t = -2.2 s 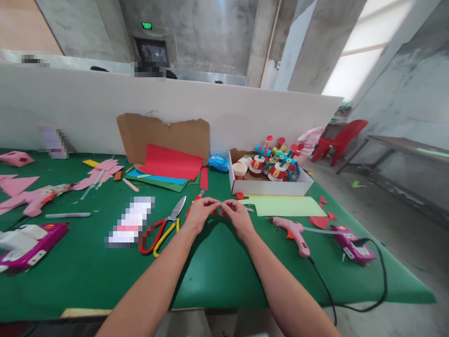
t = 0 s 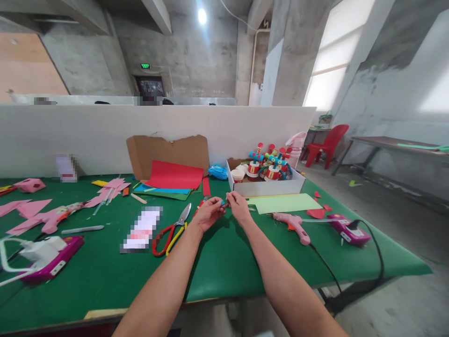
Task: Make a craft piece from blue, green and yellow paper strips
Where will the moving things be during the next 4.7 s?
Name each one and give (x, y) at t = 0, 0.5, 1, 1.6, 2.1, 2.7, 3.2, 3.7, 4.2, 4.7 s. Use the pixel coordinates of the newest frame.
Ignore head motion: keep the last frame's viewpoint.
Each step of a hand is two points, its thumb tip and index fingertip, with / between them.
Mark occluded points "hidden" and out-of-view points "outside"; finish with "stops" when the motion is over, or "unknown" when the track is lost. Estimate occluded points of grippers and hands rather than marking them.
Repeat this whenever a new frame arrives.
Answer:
small blue paper roll: (224, 202) (214, 198) (211, 195) (218, 200) (223, 200) (224, 202) (225, 198) (224, 199) (227, 196) (223, 199)
left hand: (224, 200)/(221, 202) (215, 193)/(211, 196) (214, 193)/(209, 195) (220, 197)/(218, 199) (225, 204)/(223, 194) (225, 204)/(225, 200) (223, 201)/(222, 198) (223, 202)/(223, 198) (222, 199)/(219, 191) (223, 199)/(220, 199)
right hand: (226, 191)/(228, 200) (224, 198)/(226, 203) (230, 194)/(229, 195) (219, 203)/(218, 197) (224, 198)/(224, 199) (223, 200)/(225, 200) (230, 192)/(230, 196) (225, 198)/(224, 197) (227, 197)/(229, 193) (225, 202)/(227, 197)

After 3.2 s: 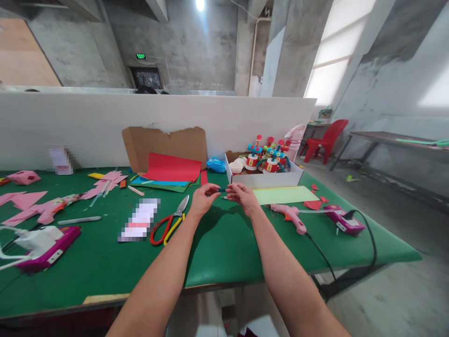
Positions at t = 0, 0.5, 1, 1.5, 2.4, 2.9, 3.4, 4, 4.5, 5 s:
right hand: (229, 183)/(228, 187) (224, 189)/(222, 189) (226, 189)/(228, 185) (223, 193)/(225, 188) (222, 193)/(220, 187) (223, 191)/(221, 186) (222, 192)/(219, 185) (223, 192)/(220, 186) (223, 193)/(219, 187) (223, 190)/(222, 184)

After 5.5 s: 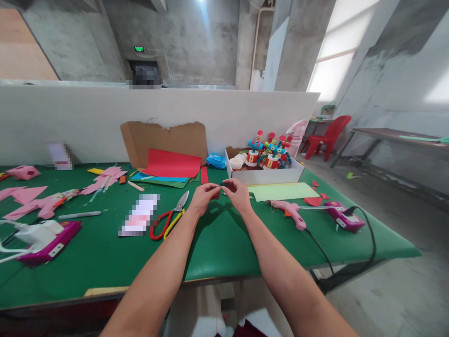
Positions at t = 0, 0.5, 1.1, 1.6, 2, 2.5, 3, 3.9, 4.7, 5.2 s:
small blue paper roll: (222, 187) (224, 185) (221, 186) (221, 186) (223, 185) (221, 187) (222, 187) (221, 207) stops
left hand: (222, 187)/(220, 188) (220, 186)/(217, 188) (221, 187)/(220, 187) (219, 187)/(219, 188) (220, 187)/(219, 187) (220, 188)/(219, 189) (219, 188)/(218, 189) (211, 161)/(215, 152) (198, 119)/(202, 117) (223, 126)/(232, 126)
right hand: (222, 186)/(222, 182) (223, 185)/(224, 182) (223, 186)/(223, 182) (223, 187)/(222, 183) (224, 187)/(224, 183) (223, 187)/(222, 184) (223, 187)/(223, 184) (217, 184)/(211, 189) (194, 267)/(137, 309) (206, 228)/(158, 267)

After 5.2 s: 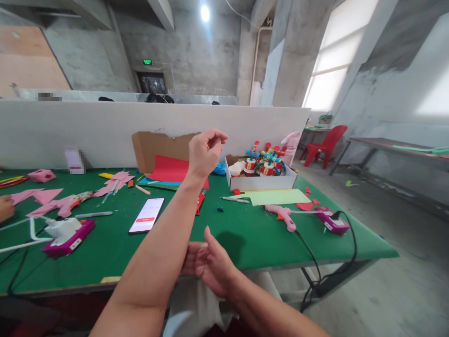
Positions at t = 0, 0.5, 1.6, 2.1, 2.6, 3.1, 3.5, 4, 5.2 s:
small blue paper roll: (220, 210) (220, 210) (220, 210) (220, 210) (220, 210) (220, 210) (220, 210) (220, 210) (221, 189)
left hand: (221, 140)/(229, 140) (235, 119)/(239, 119) (222, 111)/(223, 110) (224, 113)/(225, 112) (225, 130)/(226, 126) (223, 144)/(224, 139) (216, 171)/(216, 168) (218, 185)/(220, 184) (216, 193)/(221, 190)
right hand: (206, 222)/(168, 252) (207, 209)/(183, 211) (178, 206)/(152, 208) (160, 236)/(128, 245) (185, 213)/(155, 219) (209, 188)/(178, 194) (231, 172)/(222, 175) (225, 179)/(223, 184) (220, 187)/(221, 190)

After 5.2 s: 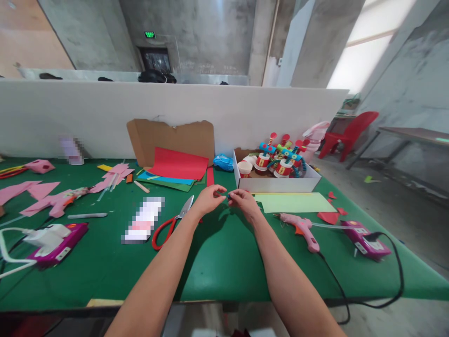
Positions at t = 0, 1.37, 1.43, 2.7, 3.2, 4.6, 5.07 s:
small blue paper roll: (228, 195) (242, 187) (244, 187) (257, 179) (249, 183) (240, 189) (238, 190)
left hand: (222, 199)/(227, 195) (231, 217)/(245, 214) (231, 219)/(244, 218) (232, 209)/(237, 211) (230, 210)/(238, 210) (236, 235)/(238, 215) (227, 238)/(235, 223)
right hand: (226, 193)/(228, 195) (243, 183)/(242, 185) (245, 182)/(244, 185) (259, 176)/(258, 178) (251, 179)/(250, 181) (241, 185)/(240, 187) (239, 187)/(238, 189)

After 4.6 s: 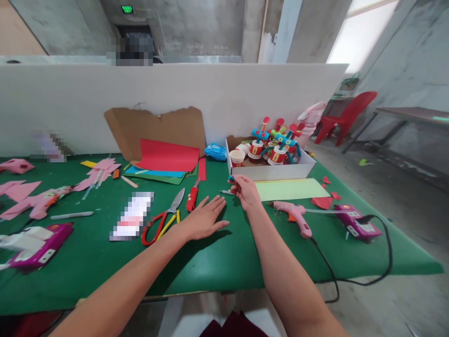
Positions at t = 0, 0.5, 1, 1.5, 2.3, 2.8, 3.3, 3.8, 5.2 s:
small blue paper roll: (231, 179) (229, 181) (227, 180) (227, 182) (219, 190) (217, 187) (220, 194) (217, 207) (216, 208)
left hand: (229, 226)/(230, 205) (219, 230)/(227, 214) (222, 238)/(232, 218) (227, 285)/(241, 248) (230, 310)/(226, 310) (214, 179)/(219, 176) (217, 207)/(216, 196) (219, 209)/(219, 202) (217, 209)/(214, 206)
right hand: (232, 175)/(232, 177) (230, 177)/(230, 180) (228, 178)/(228, 180) (228, 180)/(227, 182) (218, 185)/(220, 185) (217, 187)/(220, 186) (219, 194)/(222, 194) (217, 206)/(220, 203) (217, 209)/(217, 206)

